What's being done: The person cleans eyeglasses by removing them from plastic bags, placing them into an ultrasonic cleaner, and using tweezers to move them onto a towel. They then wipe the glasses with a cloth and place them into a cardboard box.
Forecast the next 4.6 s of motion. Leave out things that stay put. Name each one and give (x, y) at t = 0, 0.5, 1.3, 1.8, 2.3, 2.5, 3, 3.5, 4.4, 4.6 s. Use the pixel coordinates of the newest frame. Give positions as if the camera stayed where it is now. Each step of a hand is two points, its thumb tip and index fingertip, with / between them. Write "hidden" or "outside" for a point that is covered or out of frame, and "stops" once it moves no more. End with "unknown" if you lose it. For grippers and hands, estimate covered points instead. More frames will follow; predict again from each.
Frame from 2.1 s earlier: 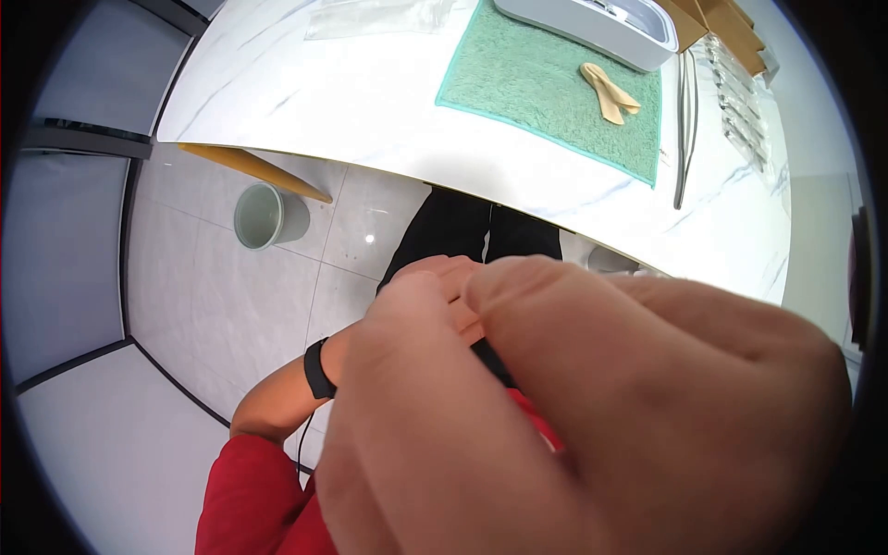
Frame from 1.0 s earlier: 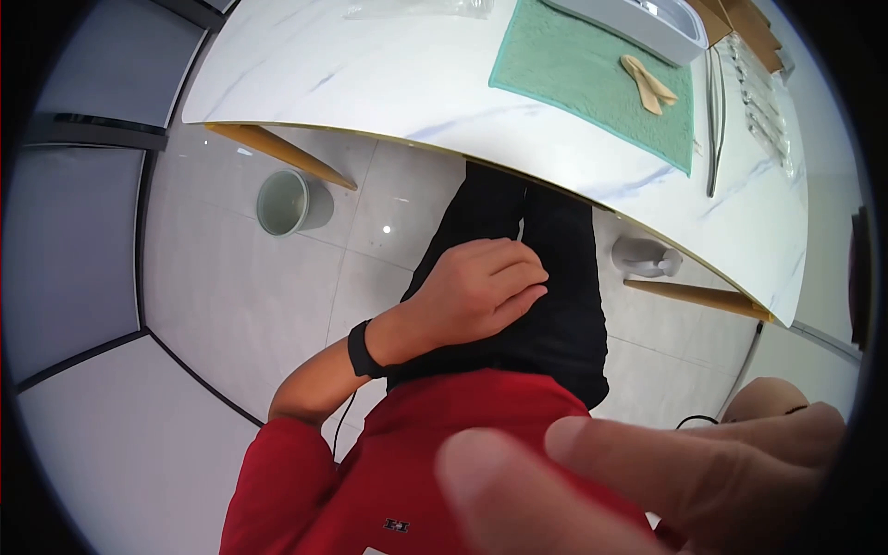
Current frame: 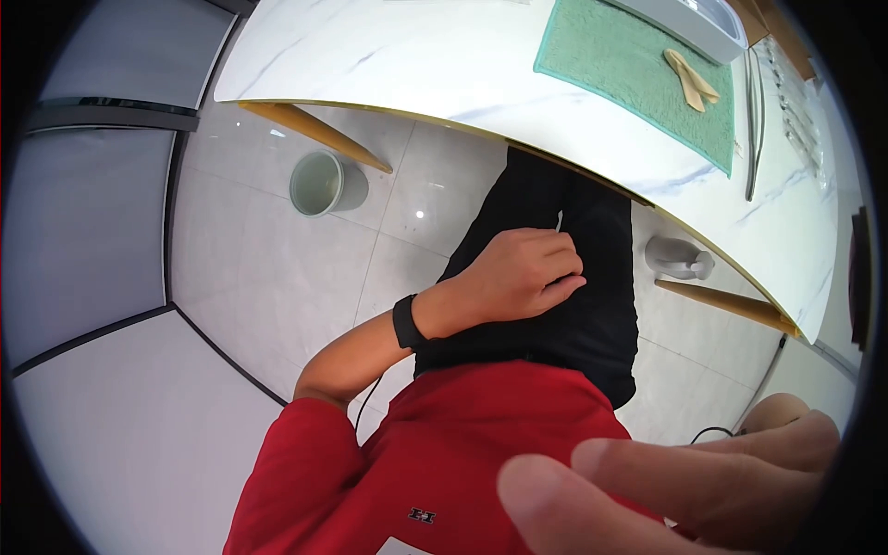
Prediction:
left hand: (575, 283)/(570, 275) (570, 282)/(564, 274) (564, 281)/(557, 275) (570, 279)/(563, 273) (580, 274)/(574, 269) (585, 273)/(581, 267) (624, 277)/(626, 271) (645, 145)/(662, 119) (610, 118)/(621, 90) (606, 119)/(621, 93)
right hand: (600, 477)/(598, 443) (592, 476)/(588, 440) (531, 483)/(510, 442) (566, 475)/(549, 429) (600, 431)/(583, 365) (649, 388)/(636, 329) (793, 226)/(805, 198) (763, 181)/(774, 148) (759, 140)/(768, 128) (757, 143)/(771, 123)

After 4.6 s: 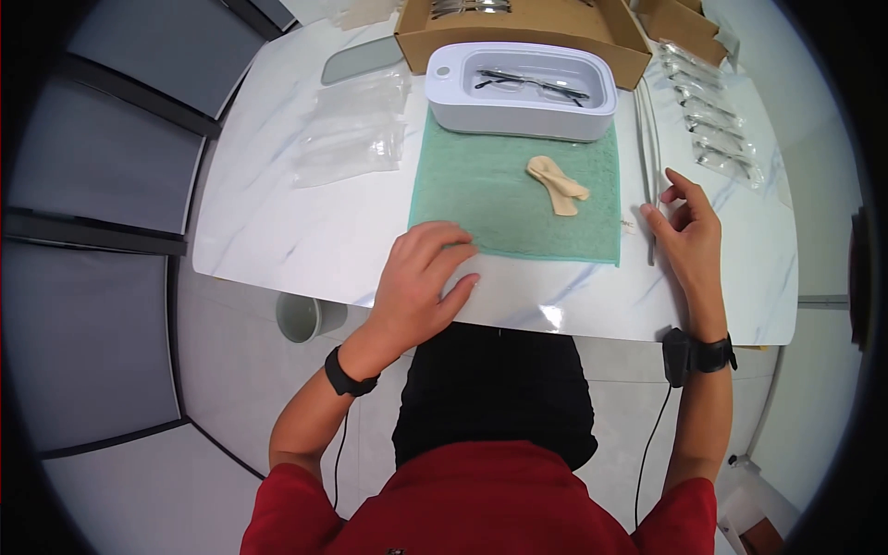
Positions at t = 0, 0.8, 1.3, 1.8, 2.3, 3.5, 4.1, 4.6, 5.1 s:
long metal tweezers: (649, 160) (671, 151) (691, 92) (640, 127) (657, 122) (644, 124) (607, 92) (630, 112) (633, 114)
small beige cloth: (558, 185) (558, 185) (558, 185) (559, 189) (549, 218) (542, 225) stops
left hand: (468, 276)/(471, 254) (469, 281)/(467, 261) (499, 309)/(499, 265) (563, 256)/(549, 206) (534, 288)/(541, 235) (529, 297)/(526, 244) stops
right hand: (650, 208)/(667, 174) (680, 190)/(683, 184) (725, 199)/(723, 181) (708, 180)/(714, 164) (701, 176)/(716, 171) (697, 175)/(706, 156) (694, 158)/(694, 139) (707, 168)/(710, 144) (709, 157)/(711, 134)

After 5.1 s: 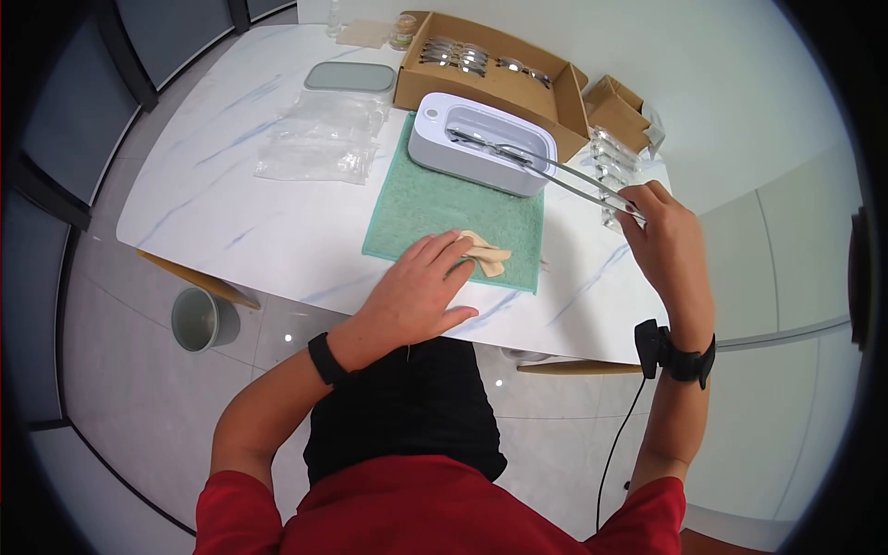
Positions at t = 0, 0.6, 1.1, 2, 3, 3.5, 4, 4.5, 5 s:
long metal tweezers: (576, 180) (570, 179) (577, 172) (567, 229) (614, 209) (611, 229) (581, 225) (572, 232) (572, 232)
dark-armed eyeglasses: (490, 147) (492, 139) (501, 123) (479, 185) (465, 201) stops
right hand: (624, 215)/(629, 200) (621, 222)/(625, 211) (627, 221)/(630, 208) (632, 279)/(633, 260) (624, 272)/(629, 258) (619, 283)/(623, 272) (587, 273)/(593, 264) (639, 241)/(650, 237) (648, 241)/(654, 242)

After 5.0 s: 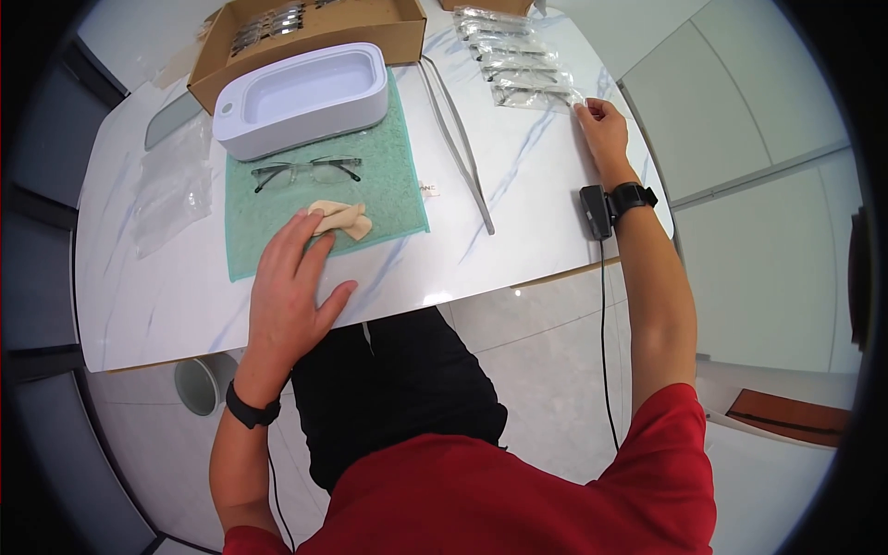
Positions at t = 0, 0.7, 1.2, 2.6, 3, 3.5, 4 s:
dark-armed eyeglasses: (536, 96) (546, 93) (562, 105) (370, 275) (361, 273) (354, 264) (354, 253)
clear plastic bag: (536, 99) (546, 95) (562, 105) (373, 278) (366, 269) (355, 263) (352, 254)
left hand: (342, 283)/(330, 238) (340, 284)/(327, 241) (335, 282)/(318, 231) (317, 324)/(325, 311) (305, 323)/(314, 309) (300, 311)/(310, 298) (299, 310)/(304, 285)
right hand: (574, 105)/(585, 103) (597, 92)/(593, 92) (611, 72)/(598, 66) (431, 222)/(416, 211) (439, 184)/(428, 183) (413, 208)/(401, 197) (427, 192)/(408, 188)

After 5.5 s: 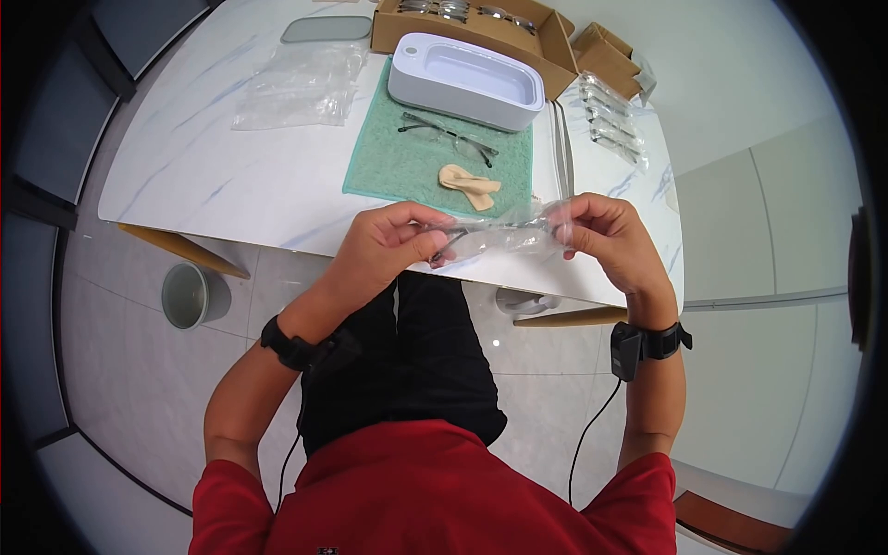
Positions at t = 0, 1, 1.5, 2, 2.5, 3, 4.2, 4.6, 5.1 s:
dark-armed eyeglasses: (499, 232) (544, 197) (566, 149) (567, 47) (507, 13) (508, 23) stops
clear plastic bag: (493, 234) (466, 205) (396, 180) (377, 167) (368, 170) (372, 174) (370, 168) (360, 161) (360, 159)
left hand: (435, 237)/(450, 228) (380, 194)/(397, 193) (317, 173)/(331, 173) (302, 168)/(314, 168) (293, 181)/(300, 181) (293, 190)/(301, 184) (293, 184)/(300, 179) stops
right hand: (559, 231)/(550, 219) (605, 204)/(598, 201) (622, 168)/(616, 166) (613, 67)/(607, 70) (531, 13)/(535, 19) (541, 32)/(539, 31) outside (507, 43)/(503, 34) (474, 143)/(478, 135)

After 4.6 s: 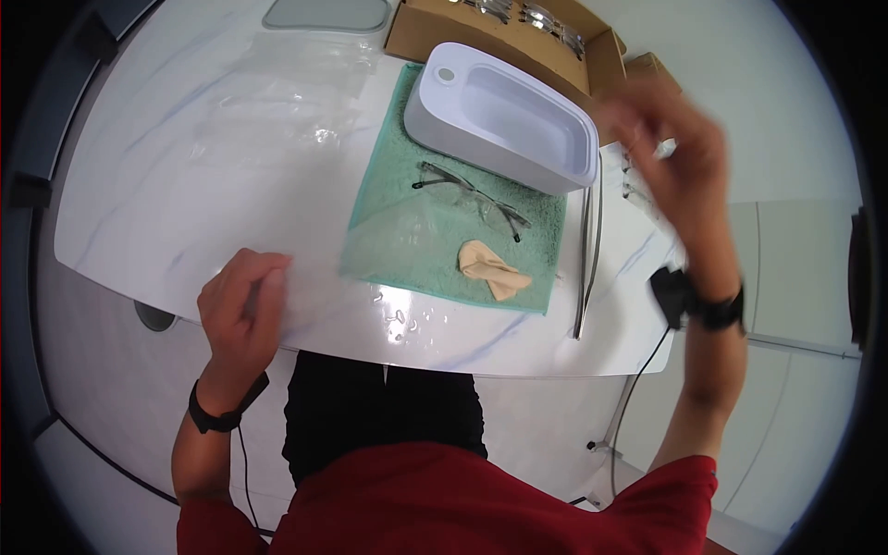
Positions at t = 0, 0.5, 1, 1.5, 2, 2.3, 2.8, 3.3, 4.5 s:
small beige cloth: (493, 269) (493, 269) (493, 269) (493, 269) (493, 269) (493, 269) (493, 269) (531, 284) (538, 287)
dark-armed eyeglasses: (472, 197) (489, 197) (627, 40) (550, 29) (551, 40) stops
clear plastic bag: (368, 247) (373, 248) (379, 249) (379, 250) (378, 257) (378, 250) (386, 254) (496, 315) (263, 166)
left hand: (271, 269)/(281, 262) (274, 273)/(284, 268) (284, 276)/(290, 274) (284, 282)/(292, 278) (286, 286)/(294, 276) (283, 280)/(289, 274) (301, 290)/(310, 284) (448, 348)/(456, 338) (194, 142)/(193, 153)
right hand: (603, 122)/(601, 106) (513, 227)/(522, 218) (644, 90)/(646, 83) (570, 51)/(571, 47) (575, 46)/(572, 40) (632, 54)/(630, 47) (521, 275)/(525, 245) (542, 304)/(545, 292) (544, 302)/(551, 289)

